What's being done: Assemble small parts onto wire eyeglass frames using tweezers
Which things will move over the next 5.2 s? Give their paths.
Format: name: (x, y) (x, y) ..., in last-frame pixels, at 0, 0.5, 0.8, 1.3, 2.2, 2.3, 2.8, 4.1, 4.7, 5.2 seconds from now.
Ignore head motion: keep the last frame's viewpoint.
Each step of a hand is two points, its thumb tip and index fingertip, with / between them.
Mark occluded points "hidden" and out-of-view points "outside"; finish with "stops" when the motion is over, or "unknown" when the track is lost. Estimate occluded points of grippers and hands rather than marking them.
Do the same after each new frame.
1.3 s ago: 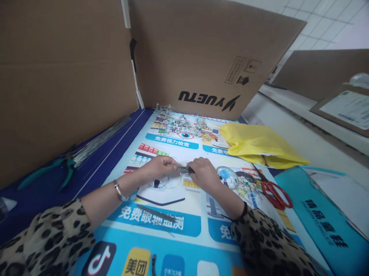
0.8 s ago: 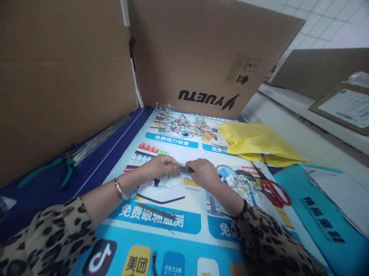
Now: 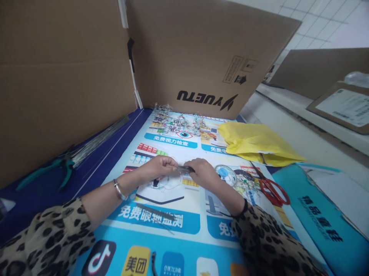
left hand: (177, 169)/(176, 170) (177, 172)/(176, 172) (177, 171)/(177, 171) (177, 172)/(176, 171) (179, 167)/(176, 168) (179, 166)/(176, 167) (178, 165)/(175, 168) (177, 169)/(176, 172) (178, 163)/(175, 168) (178, 162)/(177, 162)

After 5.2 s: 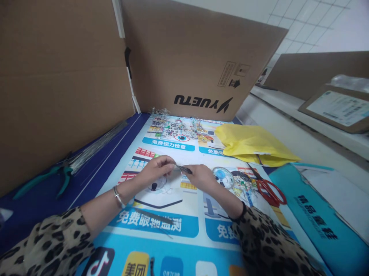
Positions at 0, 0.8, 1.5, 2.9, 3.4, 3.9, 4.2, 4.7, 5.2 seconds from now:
small dark pliers: (186, 170) (187, 171) (185, 177) (183, 172) (180, 178) (175, 193) (167, 205) (163, 216) (156, 230)
thin beaded wire loop: (171, 176) (169, 173) (171, 176) (158, 180) (148, 176) (146, 178) (148, 180) hidden hidden
left hand: (175, 166)/(175, 166) (170, 162)/(173, 163) (173, 166)/(176, 168) (158, 163)/(159, 164) (147, 160)/(148, 161) (145, 156)/(145, 161) (146, 157)/(145, 162) (149, 159)/(151, 161) (152, 160)/(156, 159)
right hand: (184, 171)/(182, 171) (182, 173)/(182, 174) (182, 179)/(177, 178) (179, 176)/(178, 171) (180, 181)/(176, 178) (172, 195)/(168, 192) (158, 222)/(164, 206) (165, 220)/(166, 213) (169, 220)/(166, 221)

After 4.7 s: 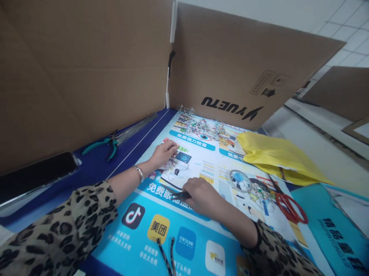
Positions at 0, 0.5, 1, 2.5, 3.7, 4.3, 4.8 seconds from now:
small dark pliers: (182, 196) (176, 204) (180, 199) (204, 166) (200, 169) (201, 169) (202, 165)
thin silver wire piece: hidden hidden (172, 189) (193, 171) (191, 169) stops
left hand: (178, 147)/(178, 150) (179, 149)/(182, 149) (179, 151)/(181, 148) (188, 169)/(191, 169) (189, 171)/(188, 172) (185, 169)/(186, 170) (185, 164)/(189, 166)
right hand: (184, 199)/(185, 195) (187, 200)/(185, 200) (190, 199)/(186, 197) (197, 177)/(197, 177) (196, 179)/(194, 178) (197, 178)/(194, 177) (196, 174)/(195, 171)

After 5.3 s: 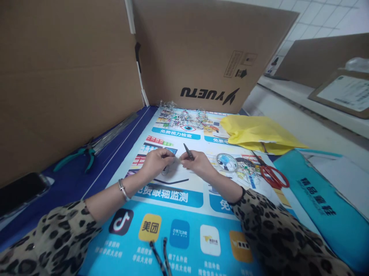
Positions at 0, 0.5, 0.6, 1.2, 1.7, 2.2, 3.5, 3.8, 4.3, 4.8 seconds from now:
small dark pliers: (189, 153) (190, 153) (190, 153) (191, 152) (191, 153) (192, 152) (187, 157) (191, 155) (184, 161) (182, 163)
left hand: (173, 158)/(174, 159) (177, 159)/(175, 159) (177, 159)/(175, 159) (177, 158)/(175, 158) (177, 158)/(175, 158) (177, 158)/(175, 159) (174, 154)/(176, 157) (167, 147)/(167, 152) (169, 150)/(167, 154) (171, 151)/(169, 156)
right hand: (182, 163)/(181, 160) (182, 160)/(181, 157) (181, 160)/(181, 158) (181, 159)/(182, 157) (182, 158)/(182, 157) (181, 158)/(182, 156) (178, 162)/(179, 160) (185, 157)/(184, 156) stops

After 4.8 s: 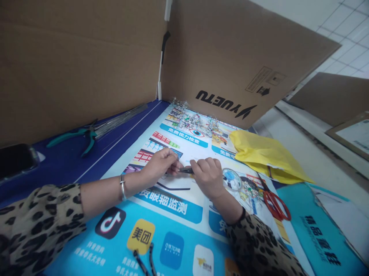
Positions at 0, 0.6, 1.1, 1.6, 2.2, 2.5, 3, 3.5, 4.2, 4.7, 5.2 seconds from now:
thin silver wire piece: (177, 169) (177, 169) (178, 169) (178, 168) (177, 168) (177, 164) (174, 170) (171, 173) stops
right hand: (193, 166)/(191, 163) (192, 168)/(192, 166) (192, 168)/(192, 168) (191, 172)/(192, 173) (189, 172)/(191, 174) (193, 167)/(192, 167) (189, 168)/(191, 166) (185, 168)/(188, 166) (186, 169)/(189, 167) stops

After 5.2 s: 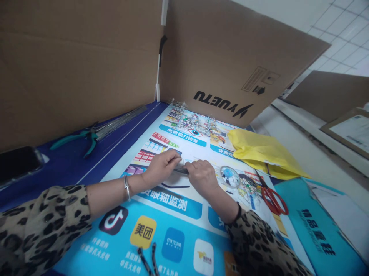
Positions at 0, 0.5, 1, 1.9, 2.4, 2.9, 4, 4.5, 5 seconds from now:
small dark pliers: (183, 169) (186, 175) (191, 164) (193, 164) (192, 164) (192, 163) stops
thin silver wire piece: (174, 172) (177, 178) (174, 164) (171, 159) (170, 163) (170, 163) (170, 163) (170, 163) hidden
left hand: (179, 160)/(179, 164) (180, 170)/(184, 173) (177, 154)/(178, 156) (165, 143)/(163, 146) (163, 149)/(163, 152) (168, 148)/(165, 148) (170, 154)/(169, 156) (171, 155)/(170, 157) (174, 157)/(175, 159)
right hand: (188, 168)/(187, 168) (192, 176)/(191, 179) (191, 167)/(189, 167) (192, 164)/(190, 163) (192, 164)/(189, 163) (193, 165)/(188, 162) (191, 163)/(189, 162) stops

